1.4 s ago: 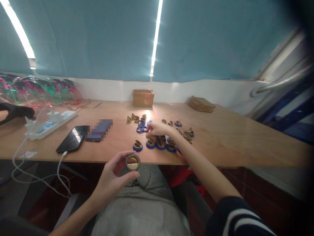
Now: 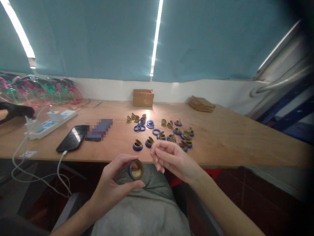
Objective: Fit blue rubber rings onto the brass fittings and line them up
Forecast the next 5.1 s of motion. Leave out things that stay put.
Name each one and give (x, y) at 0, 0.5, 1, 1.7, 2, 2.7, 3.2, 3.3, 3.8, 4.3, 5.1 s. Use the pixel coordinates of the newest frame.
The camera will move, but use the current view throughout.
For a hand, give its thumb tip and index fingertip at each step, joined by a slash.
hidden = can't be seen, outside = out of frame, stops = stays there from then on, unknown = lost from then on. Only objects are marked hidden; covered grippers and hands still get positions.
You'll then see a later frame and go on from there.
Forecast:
brass fitting with blue ring: (135, 170) (138, 178) (139, 180) (141, 186) (141, 190) (144, 194) (143, 194) (143, 194) (142, 189) (123, 147) (126, 141)
left hand: (141, 181)/(137, 160) (146, 190)/(145, 166) (146, 190)/(146, 167) (137, 192)/(145, 179) (137, 197)/(143, 190) (138, 205)/(141, 199) (135, 201)/(138, 198) (135, 199)/(140, 195) (138, 192)/(144, 186) (131, 151)/(127, 146) (136, 117)/(135, 115)
right hand: (153, 149)/(152, 153) (150, 163)/(147, 167) (146, 176)/(147, 179) (144, 192)/(144, 198) (144, 195)/(140, 204) (148, 202)/(144, 211) (145, 202)/(144, 211) (143, 200)/(143, 210) (146, 182)/(152, 182) (161, 155)/(164, 160) (141, 119)/(141, 115)

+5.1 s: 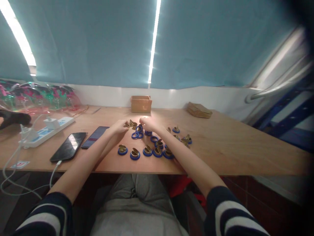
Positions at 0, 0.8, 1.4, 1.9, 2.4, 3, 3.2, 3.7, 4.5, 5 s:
brass fitting: (127, 125) (107, 158) (135, 193) (138, 193) (138, 193) (137, 193) (138, 195) (136, 199) (141, 196) (139, 200)
blue rubber ring: (140, 128) (140, 130) (135, 151) (137, 194) (136, 193) (137, 191) (138, 193) (135, 193) (141, 193) (140, 191)
left hand: (133, 124)/(133, 122) (109, 156)/(113, 151) (140, 197)/(139, 184) (141, 204)/(143, 182) (137, 196)/(142, 181) (136, 195)/(140, 176) (136, 196)/(140, 179) (138, 196)/(139, 185) (142, 202)/(144, 185) (136, 198)/(143, 190)
right hand: (139, 126)/(139, 122) (138, 133)/(137, 129) (140, 155)/(139, 154) (144, 202)/(138, 191) (142, 199)/(135, 192) (146, 190)/(141, 190) (146, 193)/(142, 194) (146, 194)/(143, 196) (147, 195)/(139, 191) (149, 199)/(137, 189)

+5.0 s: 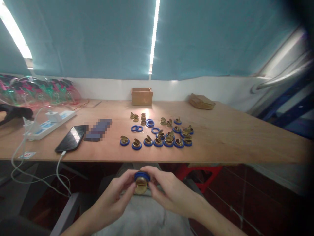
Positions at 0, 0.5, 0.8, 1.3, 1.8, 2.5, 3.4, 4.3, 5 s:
brass fitting: (141, 186) (148, 217) (156, 201) (154, 198) (146, 193) (146, 192) (146, 187) (135, 178) (134, 176)
blue rubber ring: (142, 177) (147, 221) (157, 197) (158, 197) (148, 185) (146, 186) (146, 181) (134, 178) (133, 176)
left hand: (138, 184)/(145, 177) (143, 190)/(147, 195) (153, 203)/(156, 197) (161, 203)/(162, 196) (145, 182)/(150, 185) (141, 184)/(147, 186) (139, 180)/(143, 183) (140, 194)/(134, 165) (140, 191)/(135, 168)
right hand: (151, 184)/(139, 175) (145, 185)/(146, 192) (153, 192)/(156, 194) (154, 185)/(155, 186) (157, 186)/(154, 193) (158, 191)/(152, 194) (154, 186)/(155, 195) (160, 159)/(156, 156) (144, 135)/(144, 133)

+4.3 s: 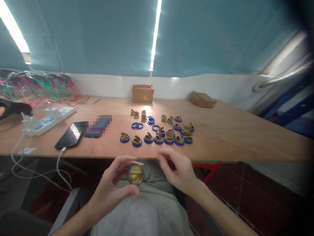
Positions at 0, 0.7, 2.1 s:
right hand: (161, 156)/(157, 153) (145, 132)/(145, 130) (147, 123)/(149, 124)

